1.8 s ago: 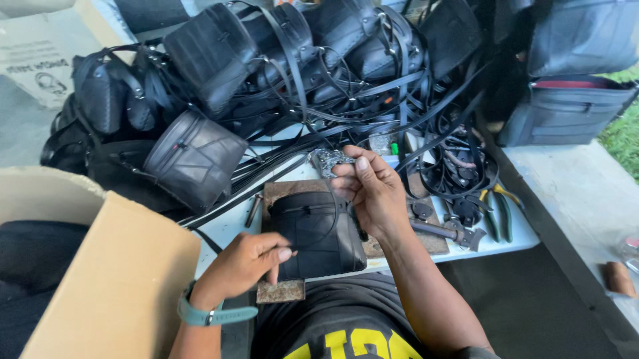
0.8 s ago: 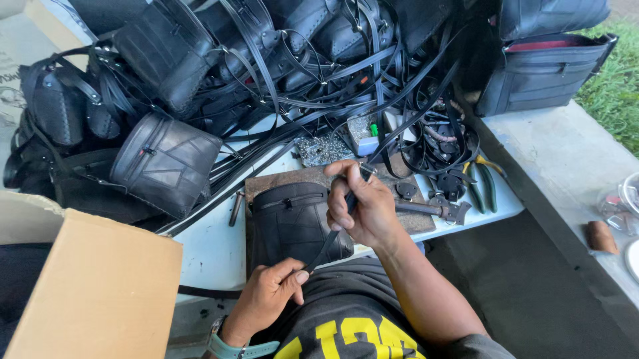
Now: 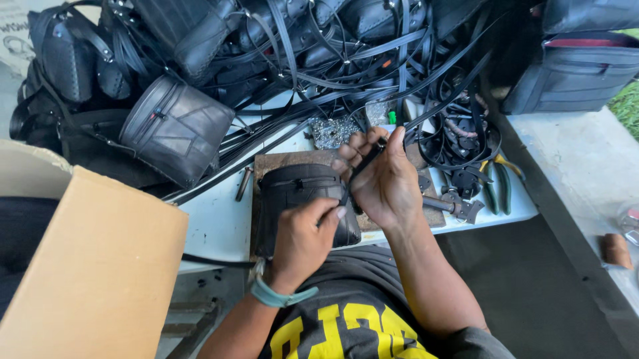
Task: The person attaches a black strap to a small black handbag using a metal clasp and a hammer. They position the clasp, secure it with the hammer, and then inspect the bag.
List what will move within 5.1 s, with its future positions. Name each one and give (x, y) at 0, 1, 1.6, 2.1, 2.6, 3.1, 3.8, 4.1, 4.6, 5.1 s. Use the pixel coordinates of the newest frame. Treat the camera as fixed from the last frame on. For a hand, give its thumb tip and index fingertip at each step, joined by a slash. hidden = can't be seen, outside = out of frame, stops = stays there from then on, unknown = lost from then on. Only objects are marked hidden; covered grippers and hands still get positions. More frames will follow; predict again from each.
long black strap with metal slider: (344, 197) (313, 212) (381, 243) (327, 257) (377, 207) (381, 216) (347, 222) (325, 229) (278, 200) (330, 210)
small black handbag with red lining: (305, 204) (305, 204) (305, 204) (305, 204) (305, 204) (305, 204) (305, 204) (305, 204) (300, 237) (297, 265)
left hand: (343, 209)/(337, 201) (264, 177)/(256, 179) (258, 211)/(240, 194) (317, 260)/(302, 262) (258, 214)/(251, 221) (344, 230)/(342, 229) (269, 246)/(252, 215) (320, 235)/(321, 227) (281, 203)/(284, 206) (328, 214)/(329, 203)
right hand: (407, 130)/(372, 139) (365, 238)/(366, 259) (409, 254)/(413, 256) (341, 262)/(350, 259) (498, 196)/(497, 191) (411, 206)/(409, 201) (411, 226)/(405, 224) (328, 231)/(331, 223) (339, 204)/(338, 187) (348, 233)/(348, 210)

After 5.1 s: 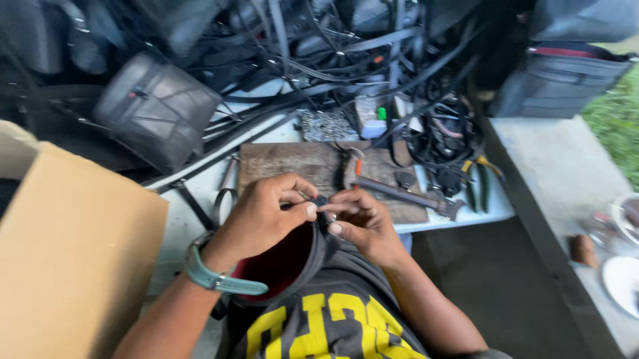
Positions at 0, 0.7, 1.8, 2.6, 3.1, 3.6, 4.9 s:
long black strap with metal slider: (318, 203) (320, 221) (310, 206) (323, 200) (316, 203) (301, 196) (289, 222)
small black handbag with red lining: (285, 257) (285, 269) (292, 268) (293, 270) (292, 271) (283, 271) (286, 273)
left hand: (316, 208)/(316, 196) (315, 222)/(312, 220) (328, 213)/(319, 200) (321, 205)/(312, 202) (313, 206)/(305, 208) (296, 201)/(294, 186) (306, 228)/(306, 217)
right hand: (334, 227)/(335, 205) (330, 234)/(333, 221) (345, 199)/(345, 205) (332, 205)/(334, 197) (368, 137)/(368, 157) (316, 241)/(313, 224) (315, 234)/(315, 211)

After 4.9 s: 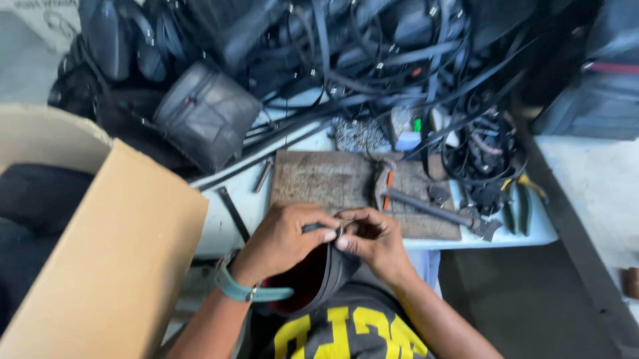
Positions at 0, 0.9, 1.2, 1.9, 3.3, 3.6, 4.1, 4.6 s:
long black strap with metal slider: (316, 227) (313, 232) (315, 233) (313, 233) (334, 237) (345, 221) (340, 231) (342, 217)
left hand: (332, 234)/(333, 224) (326, 240)/(326, 229) (326, 240)/(324, 226) (332, 237)/(330, 228) (349, 245)/(339, 231) (328, 234)/(317, 225) (333, 241)/(329, 226) (340, 235)/(330, 220)
right hand: (340, 241)/(341, 218) (331, 245)/(331, 230) (339, 244)/(336, 228) (341, 237)/(340, 236) (341, 240)/(353, 216) (393, 204)/(396, 194) (379, 239)/(368, 232) (380, 212)/(369, 212)

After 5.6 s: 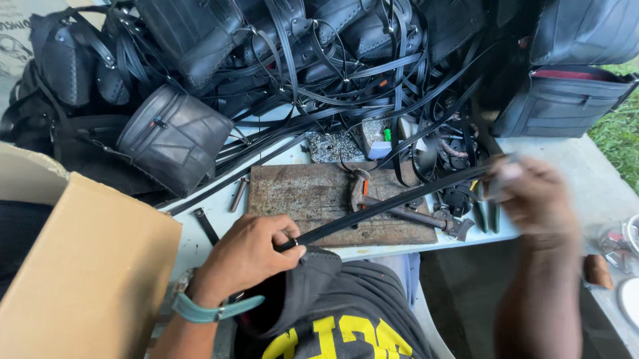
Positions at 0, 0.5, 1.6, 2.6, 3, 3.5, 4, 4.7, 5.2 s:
long black strap with metal slider: (389, 204) (378, 211) (439, 190) (417, 168) (401, 174) (400, 168) (401, 170) (400, 189) (398, 181)
small black handbag with red lining: (290, 291) (290, 294) (280, 272) (295, 268) stops
left hand: (304, 252)/(296, 237) (317, 263)/(312, 250) (334, 229)/(326, 226) (316, 150)/(321, 148) (323, 177)/(328, 161) (318, 179)/(315, 164) (325, 181)/(326, 176) (330, 197)/(330, 181) (338, 200)/(333, 183)
right hand: (509, 174)/(499, 174) (424, 223)/(416, 222) (539, 175)/(536, 178) (367, 173)/(369, 170) (344, 181)/(340, 179) (353, 169)/(349, 170) (357, 174)/(358, 172) (346, 187)/(348, 185) (352, 187)/(350, 186)

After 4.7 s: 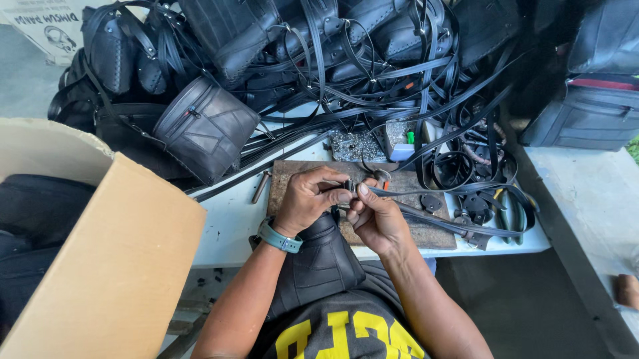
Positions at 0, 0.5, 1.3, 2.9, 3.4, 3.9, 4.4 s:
long black strap with metal slider: (419, 192) (418, 185) (406, 183) (354, 174) (343, 156) (342, 141) (321, 152)
left hand: (348, 196)/(349, 180) (355, 199)/(352, 183) (356, 197)/(352, 180) outside (300, 125)/(312, 115) (297, 104)/(303, 107) (193, 43)/(186, 43)
right hand: (365, 187)/(366, 186) (370, 188)/(368, 187) (374, 186)/(374, 184) (371, 201)/(377, 189) (364, 193)/(368, 179) (364, 190)/(366, 177) (367, 178)/(366, 167)

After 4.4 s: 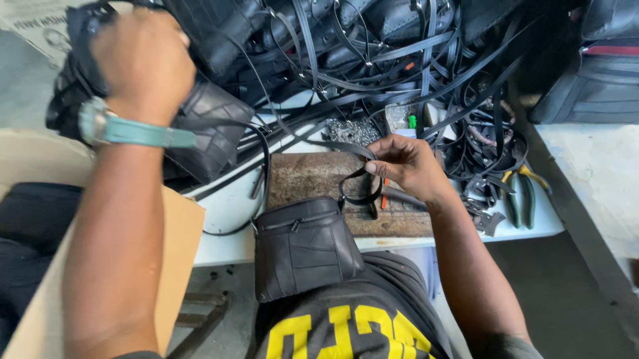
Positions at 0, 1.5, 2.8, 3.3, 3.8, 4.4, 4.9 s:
long black strap with metal slider: (319, 144) (376, 135) (454, 142) (439, 127) (432, 140) (403, 145) (402, 160)
left hand: (179, 37)/(171, 38) (335, 117)/(332, 122) (375, 175)/(370, 155) (380, 200)/(370, 190) (363, 146)/(362, 140) (373, 154)/(378, 151) (374, 157)/(375, 155)
right hand: (368, 168)/(367, 155) (430, 95)/(411, 69) unknown

